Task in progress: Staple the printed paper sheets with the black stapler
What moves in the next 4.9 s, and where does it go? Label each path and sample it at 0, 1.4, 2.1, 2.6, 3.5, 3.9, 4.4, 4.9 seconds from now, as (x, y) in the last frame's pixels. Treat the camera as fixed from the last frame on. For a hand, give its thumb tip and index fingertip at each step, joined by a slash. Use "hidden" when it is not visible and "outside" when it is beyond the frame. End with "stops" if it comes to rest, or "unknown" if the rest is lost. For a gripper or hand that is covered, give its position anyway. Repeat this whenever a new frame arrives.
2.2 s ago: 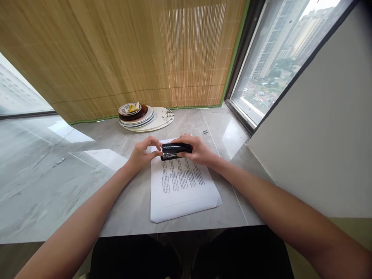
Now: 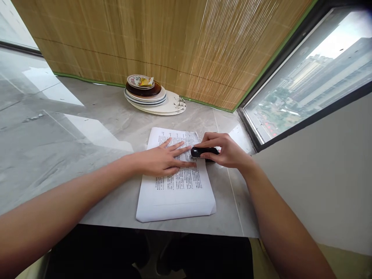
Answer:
black stapler: (204, 153) (211, 142) (148, 166) (205, 167) (172, 164) (172, 164) (172, 164) (191, 172)
printed paper sheets: (176, 174) (176, 172) (132, 184) (190, 171) (159, 174) (141, 178) (178, 174) (178, 176)
left hand: (180, 170)/(195, 166) (168, 127)/(174, 135) (134, 107)/(143, 108) (136, 108)/(144, 113) (131, 108)/(139, 112) (126, 106)/(134, 109) (166, 141)/(173, 136) (168, 154)/(175, 143)
right hand: (200, 155)/(193, 149) (203, 146)/(209, 148) (137, 177)/(145, 181) (201, 174)/(207, 180) (166, 132)/(173, 124) (139, 139)/(129, 137) (184, 142)/(175, 138) (180, 184)/(187, 160)

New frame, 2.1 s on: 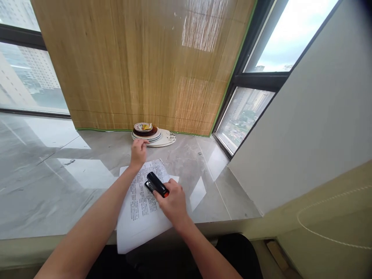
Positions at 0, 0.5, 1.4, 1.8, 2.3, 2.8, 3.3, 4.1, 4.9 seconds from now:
black stapler: (156, 185) (198, 178) (173, 183) (173, 183) (173, 183) (189, 184) (185, 163) stops
printed paper sheets: (145, 204) (188, 185) (164, 194) (150, 200) (180, 189) (180, 190) (186, 188) stops
left hand: (144, 145)/(150, 145) (146, 145)/(151, 147) (141, 146)/(147, 147) (137, 145)/(143, 146) (167, 164)/(171, 160) (171, 173)/(174, 165) (173, 173)/(174, 164) (173, 177)/(176, 164) (174, 176)/(175, 164)
right hand: (152, 192)/(158, 195) (196, 182)/(201, 187) (166, 158)/(169, 152) (147, 167)/(139, 166) (180, 164)/(173, 161) (183, 190)/(184, 175) (188, 162)/(187, 153) (193, 151)/(192, 156) (195, 157)/(200, 165)

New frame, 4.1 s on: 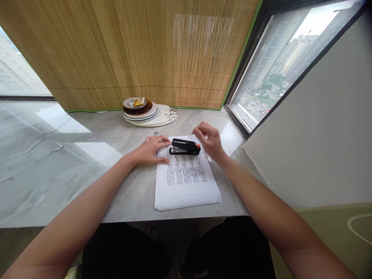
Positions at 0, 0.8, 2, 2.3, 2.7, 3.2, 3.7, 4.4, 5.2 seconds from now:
black stapler: (185, 147) (185, 147) (185, 147) (183, 146) (186, 142) (187, 137) (181, 140) (183, 139) (187, 137)
left hand: (170, 162)/(175, 147) (171, 161)/(173, 146) (170, 159)/(172, 147) (170, 152)/(169, 150) (168, 146)/(166, 142) (166, 142)/(167, 140) (162, 141)/(165, 140) stops
right hand: (193, 131)/(192, 137) (197, 138)/(203, 148) (196, 131)/(195, 137) (184, 150)/(182, 143) (186, 148)/(182, 139) (187, 140)/(181, 137) (184, 145)/(171, 146) (186, 144)/(173, 144) (185, 141)/(184, 133)

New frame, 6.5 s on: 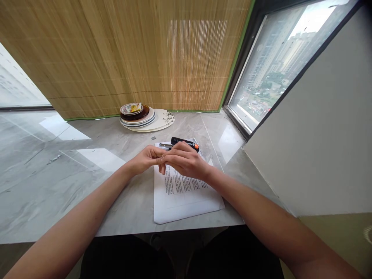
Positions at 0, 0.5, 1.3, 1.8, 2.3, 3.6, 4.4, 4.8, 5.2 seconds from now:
black stapler: (185, 144) (185, 144) (185, 144) (185, 144) (181, 145) (181, 148) stops
left hand: (168, 160)/(167, 169) (169, 161)/(167, 169) (152, 145)/(158, 140) (151, 145)/(155, 144) (156, 139)/(156, 137) (165, 149)/(161, 148) (168, 157)/(163, 150) (167, 155)/(165, 152) (169, 155)/(168, 153)
right hand: (167, 162)/(159, 164) (166, 165)/(159, 166) (207, 136)/(205, 135) (188, 136)/(187, 138) (181, 149)/(176, 141) (181, 151)/(176, 144) (179, 153)/(173, 148) stops

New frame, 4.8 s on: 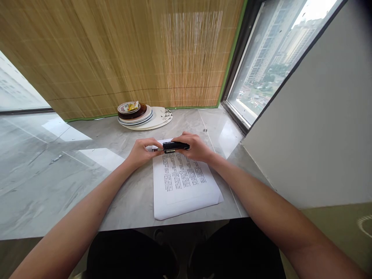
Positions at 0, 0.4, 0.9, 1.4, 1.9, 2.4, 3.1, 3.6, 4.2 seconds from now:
black stapler: (176, 146) (176, 146) (185, 141) (174, 147) (183, 135) (174, 146) (197, 133) (191, 148) (180, 151)
printed paper sheets: (184, 177) (184, 177) (184, 177) (184, 177) (184, 177) (184, 177) (175, 174) (171, 174) (171, 175)
left hand: (164, 152)/(163, 149) (166, 152)/(165, 150) (162, 149)/(165, 147) (162, 147)/(159, 146) (161, 143)/(163, 141) (162, 146)/(166, 144) (166, 155)/(167, 152) (171, 164)/(182, 159) (172, 175)/(183, 165)
right hand: (177, 149)/(171, 144) (177, 150)/(171, 144) (184, 145)/(181, 137) (173, 152)/(170, 143) (180, 139)/(180, 131) (175, 151)/(171, 143) (198, 136)/(196, 128) (196, 152)/(189, 146) (185, 152)/(177, 150)

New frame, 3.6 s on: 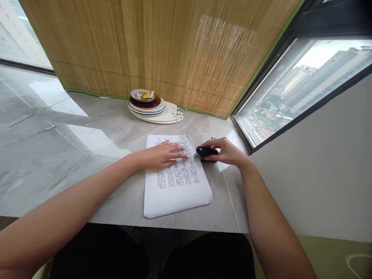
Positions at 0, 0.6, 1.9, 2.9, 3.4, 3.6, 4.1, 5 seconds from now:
black stapler: (207, 153) (198, 154) (195, 156) (175, 148) (201, 169) stops
left hand: (177, 164)/(189, 161) (178, 176)/(190, 167) (178, 176)/(190, 167) (161, 126)/(162, 131) (158, 124)/(161, 130) (156, 123)/(158, 130) (151, 119)/(153, 127) (142, 114)/(143, 120)
right hand: (205, 158)/(199, 150) (195, 156)/(188, 152) (196, 158)/(191, 160) (174, 151)/(179, 151) (214, 144)/(212, 153) (202, 145)/(200, 145) (207, 145)/(207, 137) (170, 145)/(176, 137)

